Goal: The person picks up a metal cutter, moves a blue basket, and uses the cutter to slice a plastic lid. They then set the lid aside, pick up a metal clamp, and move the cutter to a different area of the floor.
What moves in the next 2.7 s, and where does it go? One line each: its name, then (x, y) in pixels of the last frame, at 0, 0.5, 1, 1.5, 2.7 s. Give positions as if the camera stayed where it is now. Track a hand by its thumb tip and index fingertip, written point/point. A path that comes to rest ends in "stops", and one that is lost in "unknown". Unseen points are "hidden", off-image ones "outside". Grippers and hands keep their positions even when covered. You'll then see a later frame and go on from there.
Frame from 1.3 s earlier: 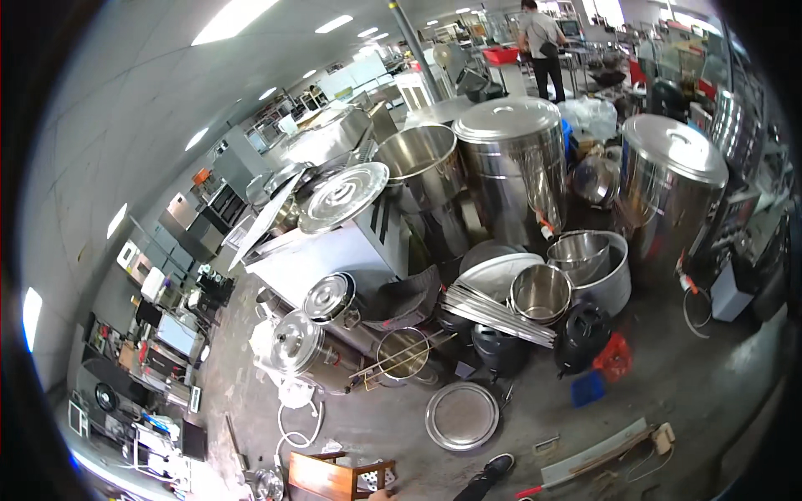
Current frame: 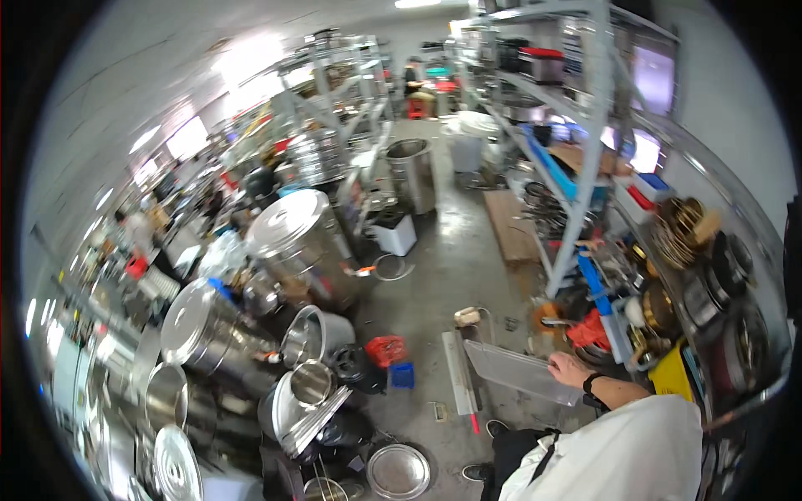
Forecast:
translucent plastic lid: (520, 372) (577, 355) (571, 339) (544, 363) (592, 261)
left hand: (412, 451)/(416, 454) (422, 431)/(425, 434) (457, 379)/(459, 387) (543, 374)/(532, 390) (539, 249)/(537, 260)
right hand: (548, 366)/(553, 361) (595, 374)/(601, 373) (589, 383)/(595, 378) (556, 418)/(564, 413) (606, 463)/(609, 462)

